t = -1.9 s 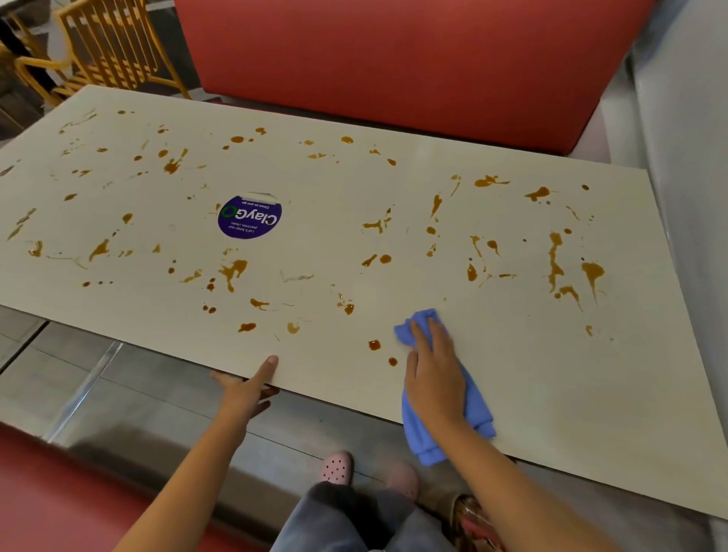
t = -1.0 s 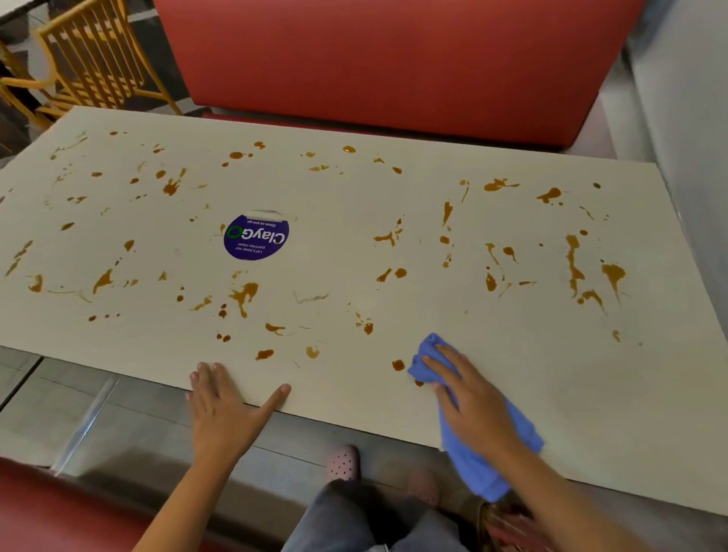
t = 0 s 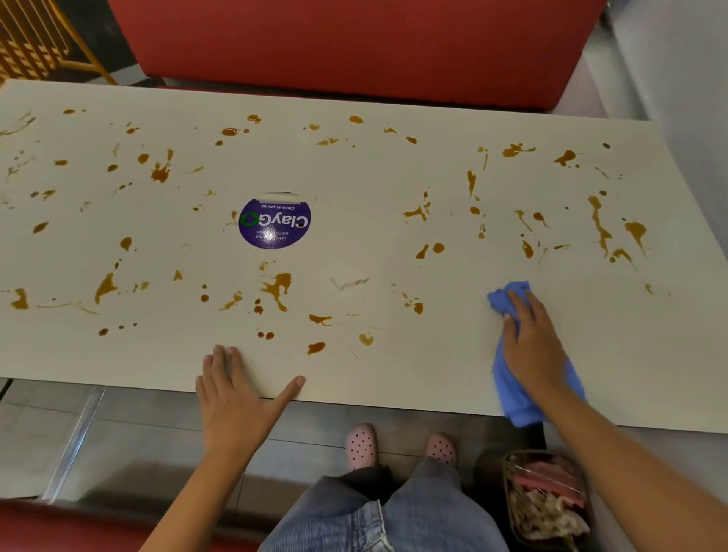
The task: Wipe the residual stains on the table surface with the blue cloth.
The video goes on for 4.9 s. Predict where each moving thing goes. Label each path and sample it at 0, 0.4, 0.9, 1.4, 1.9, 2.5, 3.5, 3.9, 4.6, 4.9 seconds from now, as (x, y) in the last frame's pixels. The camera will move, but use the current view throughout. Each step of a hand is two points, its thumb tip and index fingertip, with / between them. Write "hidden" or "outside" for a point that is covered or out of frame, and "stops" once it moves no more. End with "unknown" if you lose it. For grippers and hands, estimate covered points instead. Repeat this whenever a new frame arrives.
blue cloth: (533, 354) (480, 386) (444, 342) (467, 346) (427, 371) (383, 341) (404, 362) (414, 332) (418, 380) (334, 375)
left hand: (302, 379)/(231, 349) (300, 380)/(229, 346) (299, 380)/(227, 345) (246, 368)/(182, 343) (245, 370)/(176, 344) (245, 368)/(175, 343) (246, 367)/(174, 343) (223, 368)/(164, 342) (189, 371)/(147, 358) (176, 378)/(141, 342)
right hand: (511, 315)/(511, 290) (446, 350)/(434, 323) (424, 308)/(419, 283) (442, 309)/(437, 286) (393, 342)/(381, 319) (347, 310)/(338, 287) (359, 351)/(332, 337) (382, 301)/(370, 280) (392, 340)/(384, 313) (309, 334)/(305, 307)

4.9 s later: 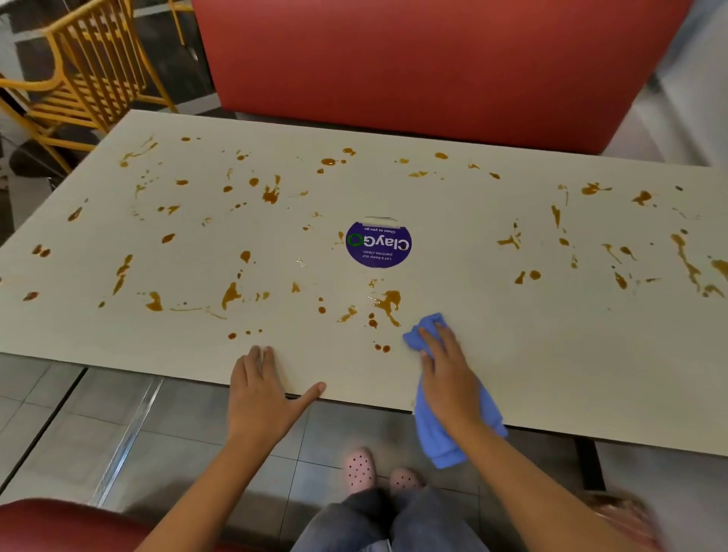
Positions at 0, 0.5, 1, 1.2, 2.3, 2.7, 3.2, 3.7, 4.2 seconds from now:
blue cloth: (452, 390) (498, 411) (432, 406) (463, 412) (468, 379) (419, 350) (462, 349) (411, 341) (391, 326)
left hand: (323, 380)/(263, 348) (325, 383)/(263, 342) (323, 379)/(261, 341) (320, 380)/(263, 340) (303, 377)/(250, 343) (303, 373)/(234, 346) (304, 372)/(233, 346) (235, 354)/(204, 341) (116, 340)/(134, 370)
right hand: (426, 349)/(419, 323) (460, 377)/(443, 353) (393, 380)/(382, 350) (423, 389)/(404, 365) (439, 346)/(425, 319) (384, 321)/(383, 303) (428, 323)/(414, 302) (377, 317)/(367, 293) (367, 297)/(363, 280)

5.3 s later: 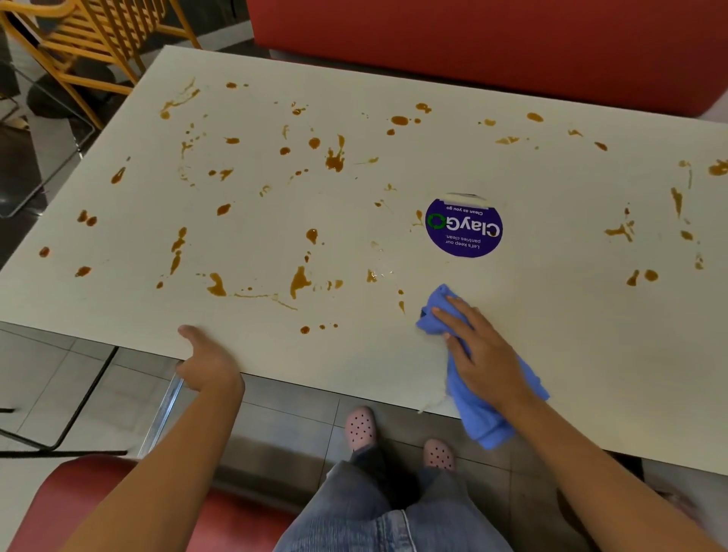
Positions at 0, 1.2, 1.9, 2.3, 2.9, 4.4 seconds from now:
blue cloth: (481, 368) (412, 341) (461, 322) (408, 346) (388, 331) (335, 342)
left hand: (181, 327)/(195, 359) (217, 325)/(228, 331) (216, 324)/(226, 332) (216, 324)/(224, 335) (216, 325)/(228, 339) (342, 319)/(353, 277)
right hand: (449, 331)/(435, 309) (400, 307)/(393, 282) (446, 287)/(439, 265) (377, 313)/(362, 292) (368, 299)/(361, 278) (473, 308)/(470, 293)

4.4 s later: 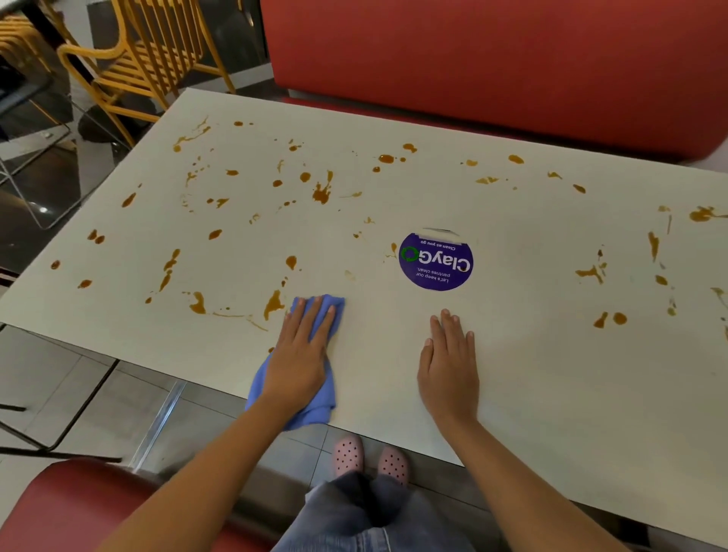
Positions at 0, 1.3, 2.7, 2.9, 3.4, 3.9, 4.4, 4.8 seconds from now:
blue cloth: (299, 364) (292, 352) (232, 351) (222, 332) (186, 362) (171, 333) (181, 359) (140, 313)
left hand: (309, 342)/(322, 303) (322, 330)/(340, 303) (246, 332)/(271, 302) (233, 321)/(256, 284) (202, 348)/(226, 303) (201, 310)/(210, 281) (222, 326)/(231, 299) (173, 285)/(188, 266)
right hand: (434, 340)/(437, 325) (432, 342)/(437, 329) (324, 343)/(346, 322) (321, 343)/(346, 319) (327, 343)/(347, 322) (322, 343)/(347, 323) (324, 343)/(346, 326) (329, 343)/(347, 324)

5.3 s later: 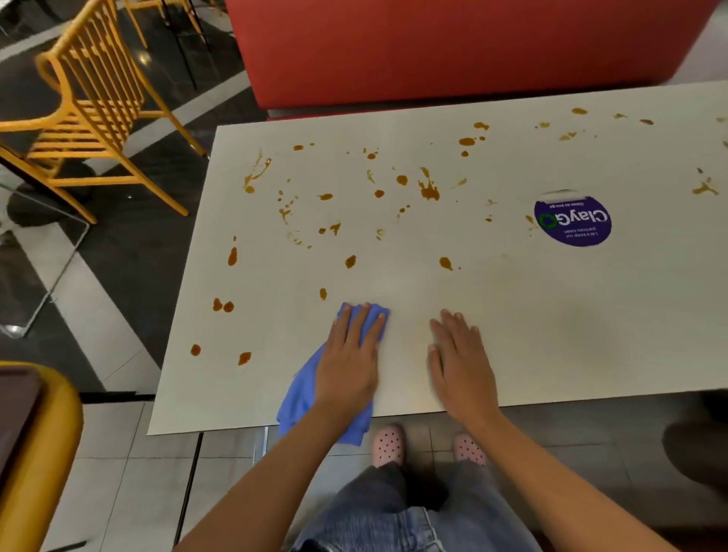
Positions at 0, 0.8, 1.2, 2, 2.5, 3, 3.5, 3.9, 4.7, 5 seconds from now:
blue cloth: (338, 376) (296, 383) (214, 413) (199, 422) (200, 368) (199, 385) (270, 376) (208, 336) (231, 345) (214, 313)
left hand: (367, 345)/(374, 316) (318, 351)/(331, 318) (229, 373)/(236, 339) (207, 391)/(202, 361) (205, 331)/(201, 304) (199, 373)/(198, 379) (278, 347)/(283, 311) (217, 310)/(206, 285) (226, 316)/(230, 312) (216, 281)/(204, 256)
right hand: (435, 347)/(436, 329) (433, 345)/(437, 323) (434, 346)/(437, 323) (435, 346)/(439, 326) (435, 346)/(440, 327) (435, 346)/(439, 328) (434, 346)/(438, 327) (436, 342)/(439, 330) (423, 321)/(431, 302) (422, 322)/(432, 303)

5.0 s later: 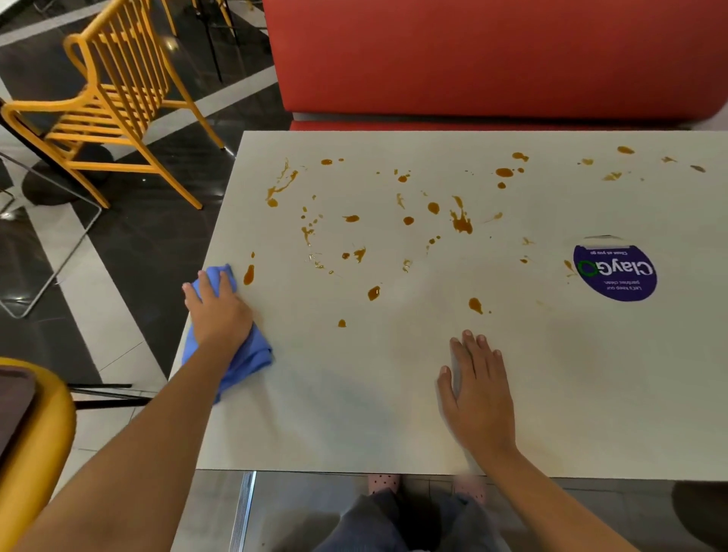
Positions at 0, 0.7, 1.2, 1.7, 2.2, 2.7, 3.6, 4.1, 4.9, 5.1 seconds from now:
blue cloth: (223, 333) (244, 340) (342, 372) (299, 340) (343, 375) (377, 355) (443, 349) (431, 386) (499, 372) (483, 383)
left hand: (229, 300)/(218, 271) (261, 312)/(258, 296) (372, 338)/(370, 320) (322, 304)/(315, 294) (361, 348)/(372, 317) (398, 317)/(384, 312) (454, 310)/(431, 281) (453, 345)/(430, 313) (522, 338)/(512, 317) (489, 338)/(493, 308)
right hand: (446, 369)/(456, 346) (448, 369)/(457, 346) (447, 369)/(456, 345) (467, 366)/(462, 349) (566, 362)/(559, 349) (570, 360)/(564, 346) (568, 360)/(561, 344) (568, 361)/(560, 347) (653, 354)/(648, 337) (657, 353)/(648, 337)

